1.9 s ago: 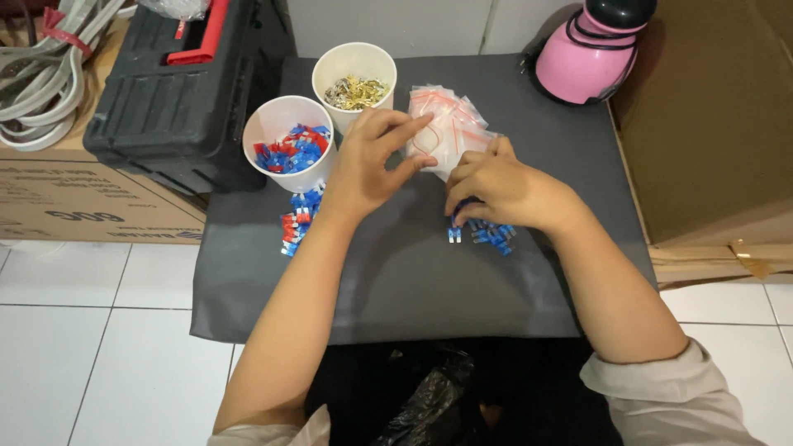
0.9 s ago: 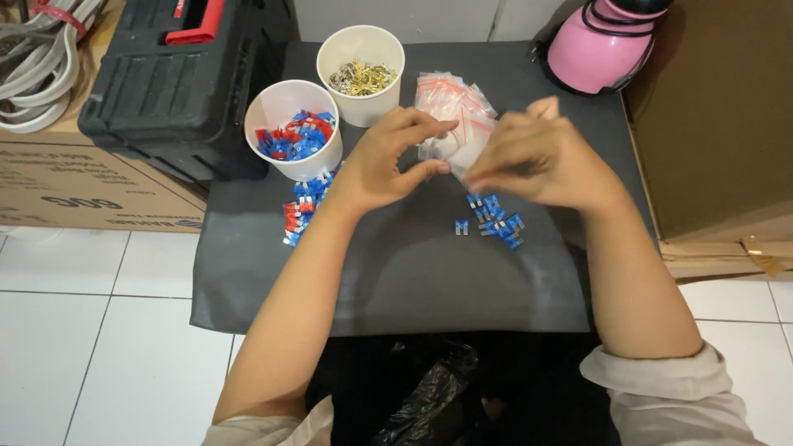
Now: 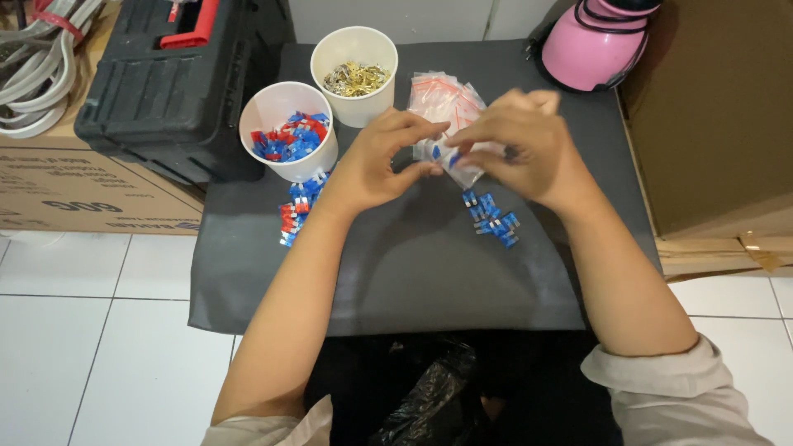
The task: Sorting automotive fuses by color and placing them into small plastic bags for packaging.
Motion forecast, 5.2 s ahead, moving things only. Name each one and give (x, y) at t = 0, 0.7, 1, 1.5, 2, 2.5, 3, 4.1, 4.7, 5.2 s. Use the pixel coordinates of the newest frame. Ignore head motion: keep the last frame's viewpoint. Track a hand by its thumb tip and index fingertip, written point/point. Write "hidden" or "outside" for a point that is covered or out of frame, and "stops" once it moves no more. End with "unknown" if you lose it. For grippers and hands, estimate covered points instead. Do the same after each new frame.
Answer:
small clear zip bag: (430, 150) (428, 141) (419, 128) (425, 136) (430, 153) (428, 157) (429, 153) stops
blue blade fuse: (470, 198) (470, 198) (470, 198) (466, 200) (445, 141) (437, 144) hidden hidden hidden hidden
blue blade fuse: hidden hidden hidden hidden hidden hidden hidden (453, 200) (449, 203) (449, 182)
left hand: (443, 168)/(447, 128) (444, 166)/(443, 119) (431, 145)/(426, 95) (441, 152)/(440, 111) (450, 173)/(447, 133) (449, 176)/(445, 137) (449, 170)/(444, 131) stops
right hand: (455, 169)/(452, 142) (470, 140)/(470, 132) (466, 196)/(463, 186) (461, 206)/(463, 192) (457, 145)/(447, 146) (447, 142)/(443, 150) (483, 195)/(478, 184) (486, 204)/(475, 189) (451, 212)/(453, 203) (451, 204)/(454, 197)

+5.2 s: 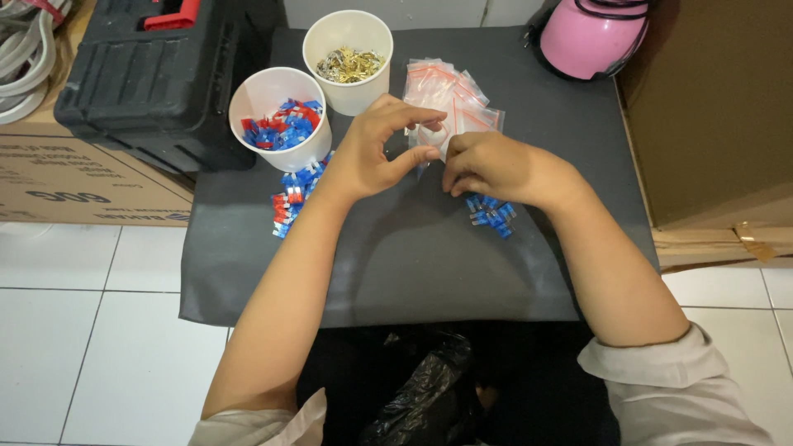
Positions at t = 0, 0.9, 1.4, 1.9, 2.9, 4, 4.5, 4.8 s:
blue blade fuse: (446, 172) (445, 127) hidden hidden hidden hidden hidden hidden
blue blade fuse: hidden (473, 205) (473, 205) (473, 204) (450, 126) hidden hidden hidden
right hand: (448, 195)/(451, 188) (455, 125)/(446, 120) (462, 127)/(457, 122) (470, 210)/(467, 194) (459, 124)/(453, 129) (483, 207)/(485, 188) (482, 202)/(483, 192) (482, 210)/(484, 192)

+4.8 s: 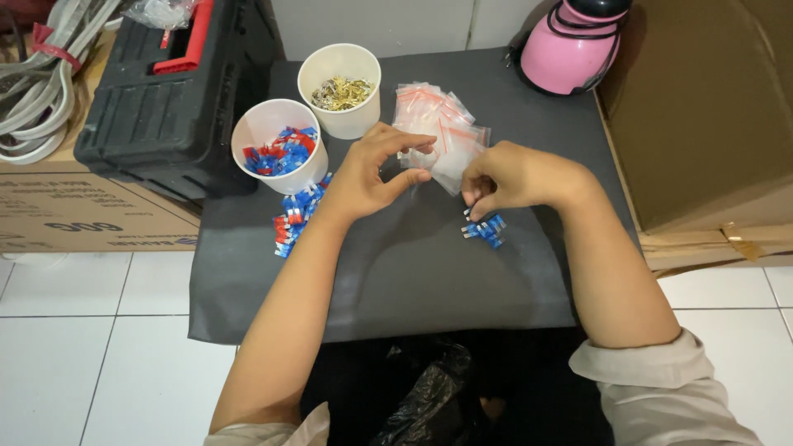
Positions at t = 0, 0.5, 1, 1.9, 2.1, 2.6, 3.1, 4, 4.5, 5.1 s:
blue blade fuse: (470, 213) (432, 155) hidden hidden hidden hidden hidden hidden hidden hidden
blue blade fuse: (470, 230) (470, 230) (470, 230) (455, 209) (447, 162) (434, 141) hidden hidden hidden hidden
blue blade fuse: (497, 222) (497, 222) (497, 222) (497, 222) (497, 222) (497, 222) (497, 222) (493, 220) (460, 134) (421, 145)
left hand: (434, 180)/(431, 143) (437, 185)/(434, 148) (435, 180)/(432, 145) (429, 167)/(430, 130) (427, 167)/(428, 129) (431, 177)/(434, 141) (429, 179)/(431, 146) (416, 159)/(420, 121) (419, 158)/(421, 119) (426, 171)/(428, 134)
right hand: (472, 222)/(473, 205) (443, 158)/(438, 159) (447, 173)/(444, 165) (454, 217)/(455, 210) (445, 166)/(446, 159) (444, 136)/(437, 136) (427, 159)/(414, 150) (491, 231)/(491, 213) (462, 138)/(466, 129) (430, 142)/(426, 147)

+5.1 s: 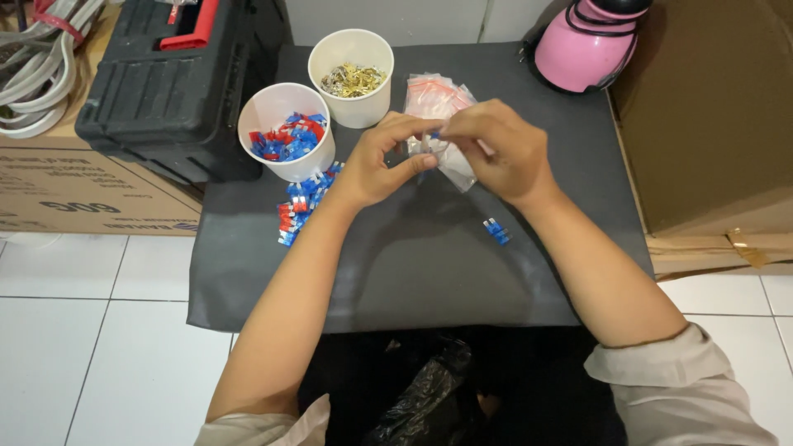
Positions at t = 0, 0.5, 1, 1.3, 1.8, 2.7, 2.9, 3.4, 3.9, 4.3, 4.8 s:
small clear zip bag: (424, 150) (426, 147) (426, 147) (425, 146) (425, 146) (431, 155) (431, 161) (414, 137) (412, 128) (416, 133) (432, 149)
blue blade fuse: (492, 225) (492, 225) (492, 225) (488, 228) (462, 219) (445, 137) (445, 137) hidden hidden hidden hidden
blue blade fuse: (502, 237) (502, 237) (502, 237) (502, 237) (502, 237) (502, 237) (502, 237) (502, 237) (489, 231) (464, 186) (442, 133)
left hand: (438, 161)/(442, 123) (438, 158)/(444, 123) (439, 155)/(444, 120) (440, 157)/(443, 121) (438, 156)/(443, 119) (437, 162)/(450, 131) (439, 169)/(451, 143) (413, 131)/(428, 115) (390, 111)/(424, 84) (411, 128)/(431, 101) (433, 152)/(456, 130)
right hand: (446, 130)/(441, 135) (461, 162)/(458, 125) (472, 225)/(469, 208) (488, 235)/(475, 215) (467, 227)/(458, 213) (446, 139)/(454, 133) (444, 139)/(451, 135) (469, 113)/(464, 125) (491, 243)/(482, 225) (463, 200)/(459, 186) (452, 125)/(454, 123)

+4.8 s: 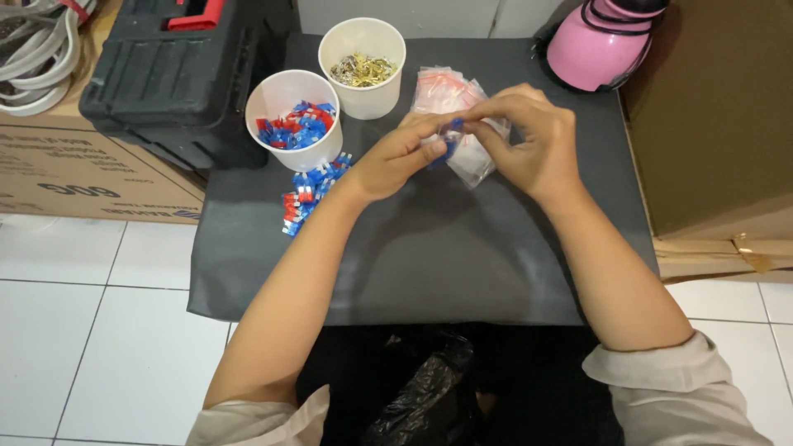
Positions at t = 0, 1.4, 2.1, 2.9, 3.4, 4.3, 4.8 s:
small clear zip bag: (444, 142) (439, 132) (441, 107) (446, 124) (455, 123) (439, 128) (435, 136)
left hand: (445, 145)/(468, 123) (437, 128)/(442, 122) (434, 121)/(423, 78) (451, 153)/(442, 121) (444, 133)/(449, 102) (440, 116)/(436, 105) (439, 117)/(433, 115)
right hand: (466, 118)/(468, 116) (469, 112)/(467, 73) (442, 139)/(475, 93) (468, 107)/(471, 105) (477, 101)/(483, 98) (455, 112)/(462, 107) (458, 118)/(463, 115)

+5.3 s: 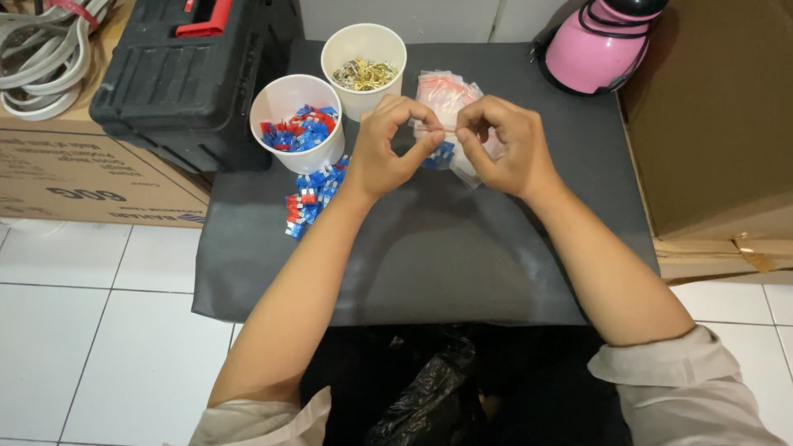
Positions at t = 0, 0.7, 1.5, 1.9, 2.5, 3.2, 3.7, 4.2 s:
small clear zip bag: (441, 147) (441, 149) (440, 149) (511, 163) (596, 186) (599, 179) (596, 166) (593, 162)
left hand: (446, 134)/(435, 129) (444, 138)/(439, 136) (443, 125)/(433, 123) (485, 129)/(485, 100) (578, 200)/(591, 159) (596, 193)/(598, 144) (587, 192)/(590, 157) (587, 194)/(589, 158)
right hand: (455, 128)/(459, 131) (448, 136)/(452, 135) (442, 148)/(455, 108) (513, 159)/(517, 141) (619, 194)/(633, 161) (598, 191)/(605, 161) (589, 191)/(593, 159) (592, 194)/(597, 158)

